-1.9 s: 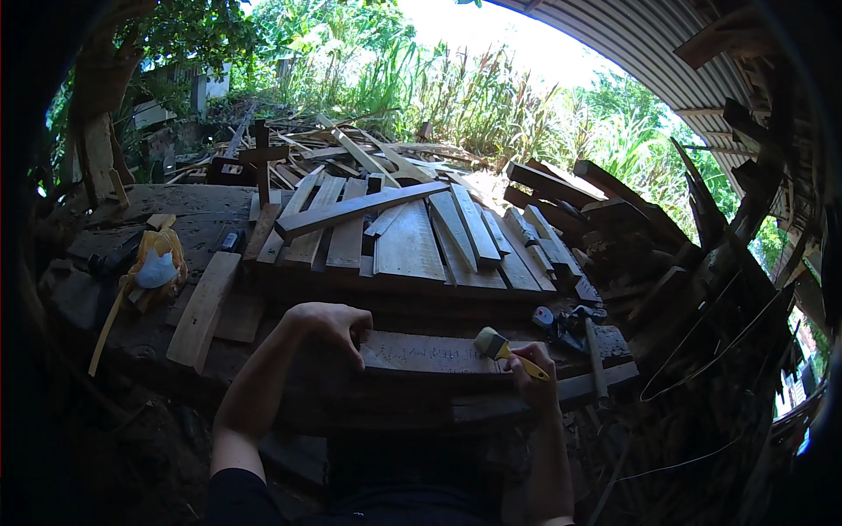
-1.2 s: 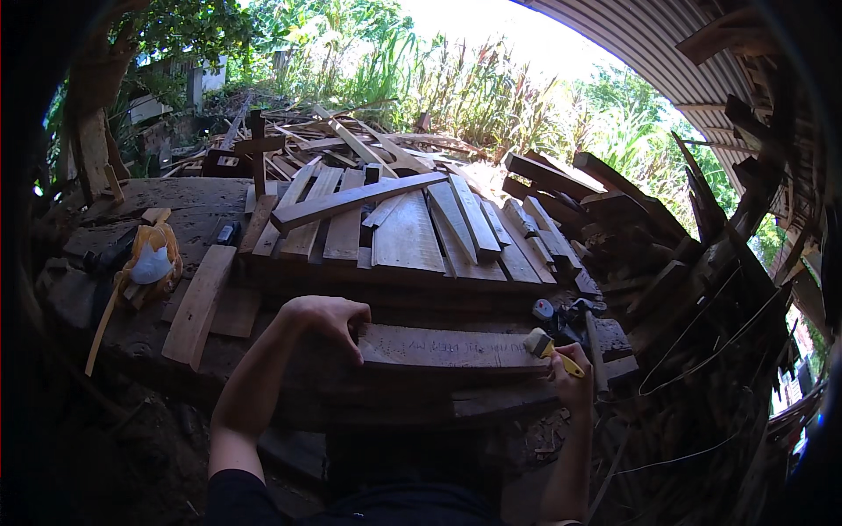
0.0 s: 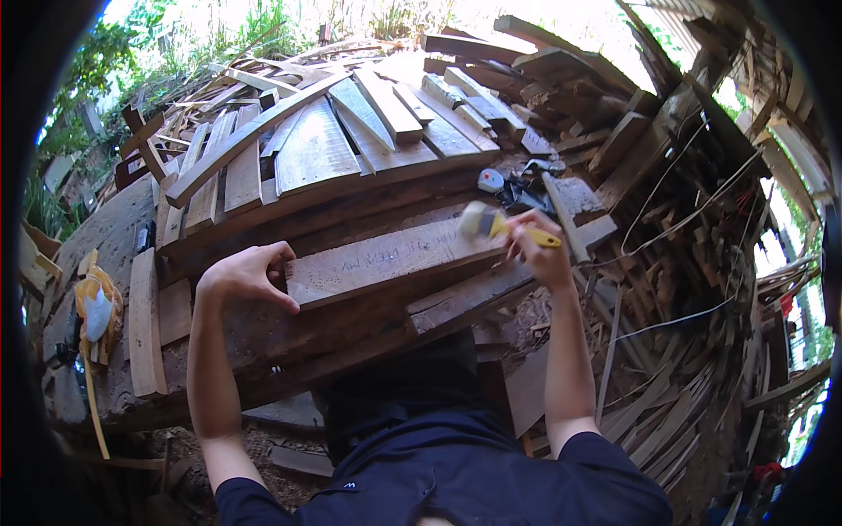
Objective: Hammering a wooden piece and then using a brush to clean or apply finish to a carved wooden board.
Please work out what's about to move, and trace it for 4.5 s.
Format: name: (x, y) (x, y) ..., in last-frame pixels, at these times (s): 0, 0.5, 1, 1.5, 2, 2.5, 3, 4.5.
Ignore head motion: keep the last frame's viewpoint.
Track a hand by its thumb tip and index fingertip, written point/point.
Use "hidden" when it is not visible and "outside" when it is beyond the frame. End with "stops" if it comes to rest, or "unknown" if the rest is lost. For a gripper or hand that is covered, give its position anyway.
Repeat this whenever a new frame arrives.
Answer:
yellow-handled paintbrush: (507, 227) (518, 206) (533, 215) (448, 268) (518, 224) (507, 226) (499, 228) (493, 237)
wooden board with handwriting: (397, 259) (403, 251) (388, 251) (382, 247) stops
left hand: (295, 316)/(287, 268) (305, 281)/(271, 261) (275, 291)/(249, 267) (271, 292)/(252, 270) (278, 289)/(258, 269) stops
right hand: (511, 230)/(507, 233) (508, 203)/(506, 200) (533, 223)/(523, 218) (436, 275)/(445, 257) (504, 235)/(503, 220) (511, 236)/(506, 222) (511, 236)/(505, 222) (505, 244)/(498, 229)

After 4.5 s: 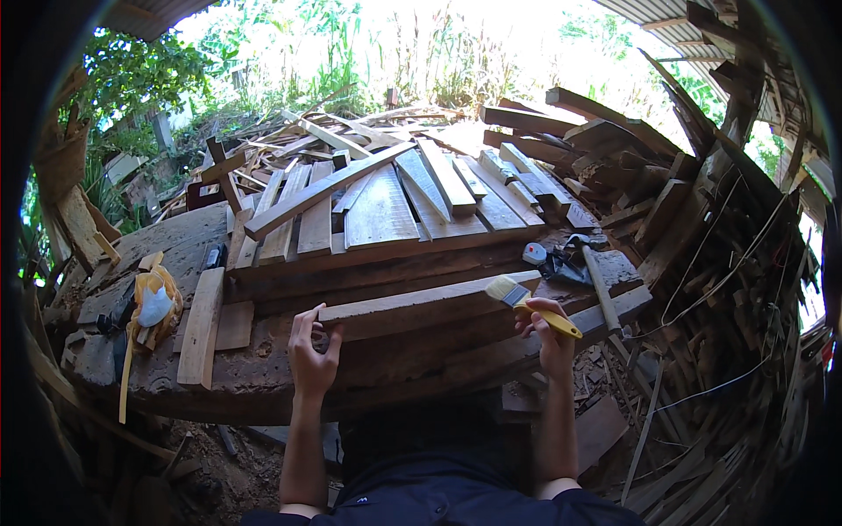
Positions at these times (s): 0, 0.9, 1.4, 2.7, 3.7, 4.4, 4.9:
yellow-handled paintbrush: (530, 304) (552, 288) (550, 294) (542, 293) (484, 307) (431, 307) (380, 312)
right hand: (540, 310)/(536, 296) (547, 300)/(544, 285) (550, 301)/(544, 287) (545, 300)/(538, 291) (487, 318)/(482, 306) (427, 323)/(420, 312) (384, 320)/(379, 306)

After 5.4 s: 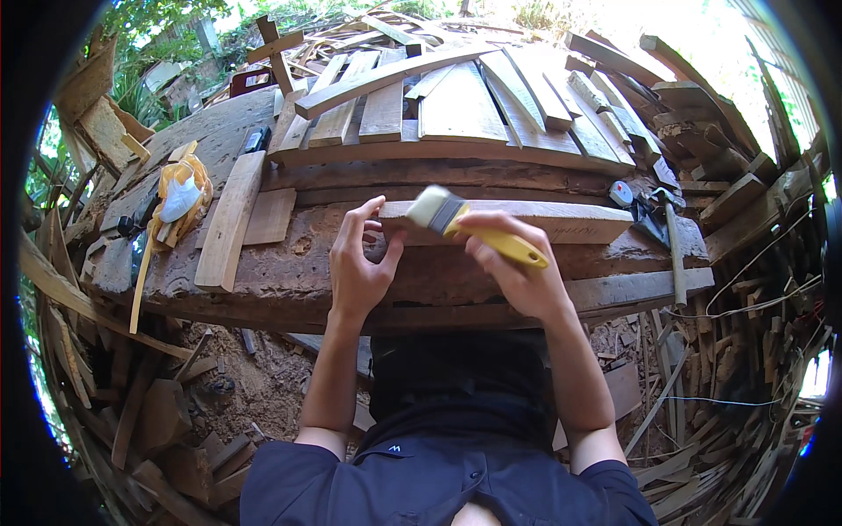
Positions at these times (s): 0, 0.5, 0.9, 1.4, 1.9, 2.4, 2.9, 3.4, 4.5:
yellow-handled paintbrush: (470, 225) (462, 236) (477, 218) (478, 218) (477, 220) (468, 213) (440, 223) (448, 221) (467, 195)
left hand: (398, 234)/(381, 198) (393, 211)/(397, 192) (404, 225)/(400, 200) (409, 229)/(404, 176) (423, 237)/(414, 183) (403, 227)/(379, 189) (399, 232)/(381, 194) stops
right hand: (473, 240)/(466, 221) (469, 272)/(454, 244) (489, 246)/(477, 215) (485, 245)/(476, 215) (482, 249)/(473, 221) (455, 234)/(452, 213) (443, 233)/(441, 210) (451, 234)/(447, 216) (459, 196)/(455, 195)

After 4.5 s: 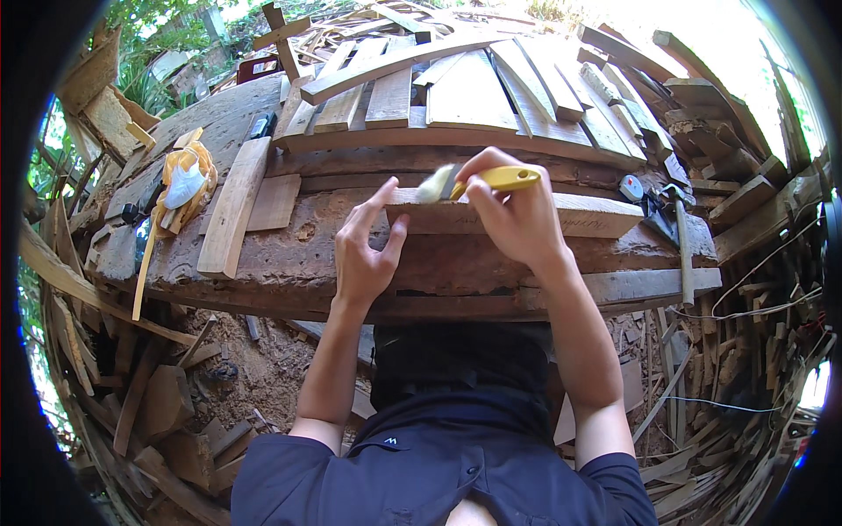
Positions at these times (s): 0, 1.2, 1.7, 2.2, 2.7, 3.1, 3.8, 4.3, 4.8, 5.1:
yellow-handled paintbrush: (474, 183) (605, 180) (626, 181) (532, 184) (454, 190) (450, 185) (461, 172) (457, 190) (460, 183) (463, 178)
wooden board with handwriting: (520, 213) (507, 213) (509, 214) (495, 211) (500, 218) (498, 218) (508, 215) (510, 215) stops
left hand: (401, 219)/(391, 180) (398, 219)/(394, 183) (401, 221)/(396, 184) (400, 225)/(387, 176) (406, 220)/(376, 169) (415, 225)/(390, 180) (396, 220)/(387, 184) stops
right hand: (465, 184)/(461, 183) (601, 170)/(596, 183) (615, 172)/(617, 190) (527, 175)/(519, 181) (461, 178)/(450, 177) (467, 167)/(458, 169) (472, 163)/(464, 171) (473, 169)/(460, 174) stops

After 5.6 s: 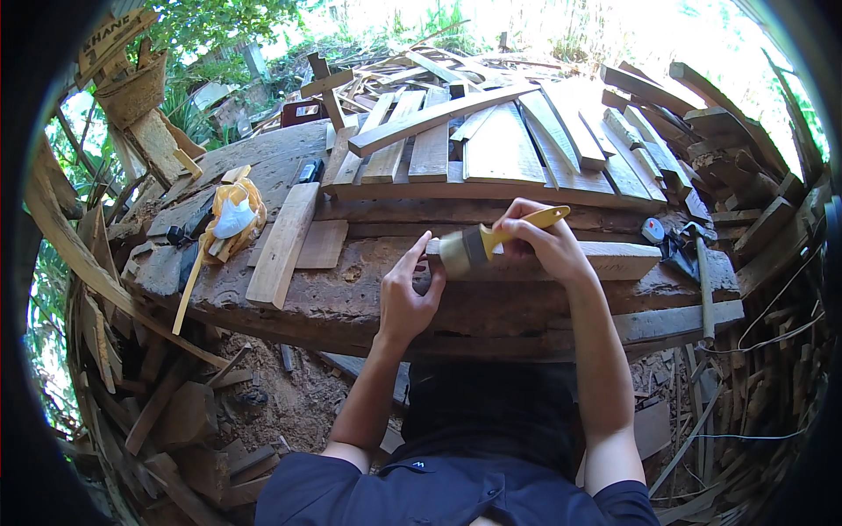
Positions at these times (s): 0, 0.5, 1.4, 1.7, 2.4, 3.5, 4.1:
yellow-handled paintbrush: (496, 238) (501, 229) (506, 235) (512, 218) (497, 236) (522, 219) (661, 244)
right hand: (505, 219)/(500, 228) (511, 209)/(509, 225) (519, 199)/(516, 218) (521, 196)/(516, 212) (506, 203)/(505, 219) (521, 199)/(522, 218) (663, 225)/(663, 243)

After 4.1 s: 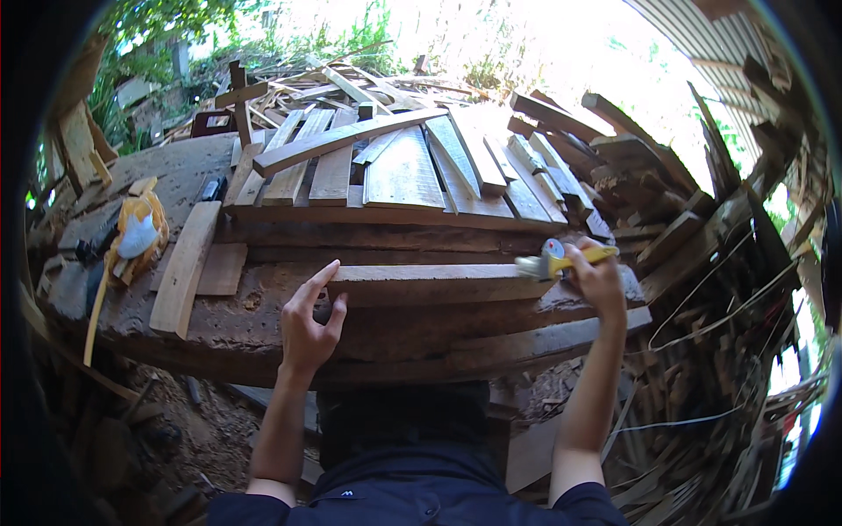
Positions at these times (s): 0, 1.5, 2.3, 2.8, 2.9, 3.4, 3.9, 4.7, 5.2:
yellow-handled paintbrush: (563, 263) (498, 253) (591, 282) (386, 302) (406, 303) (401, 306) (378, 331) (376, 304) (380, 307)
left hand: (338, 295)/(334, 263) (337, 303)/(332, 261) (344, 299)/(332, 258) (336, 303)/(329, 263) (335, 303)/(326, 262) (339, 294)/(331, 260) (328, 278)/(330, 258) (326, 279)/(334, 256) (327, 287)/(335, 256)
right hand: (565, 246)/(565, 262) (498, 242)/(504, 253) (595, 277)/(593, 288) (389, 322)/(401, 310) (410, 316)/(416, 305) (414, 317)/(416, 309) (380, 341)/(381, 333) (386, 331)/(385, 319) (388, 330)/(385, 316)

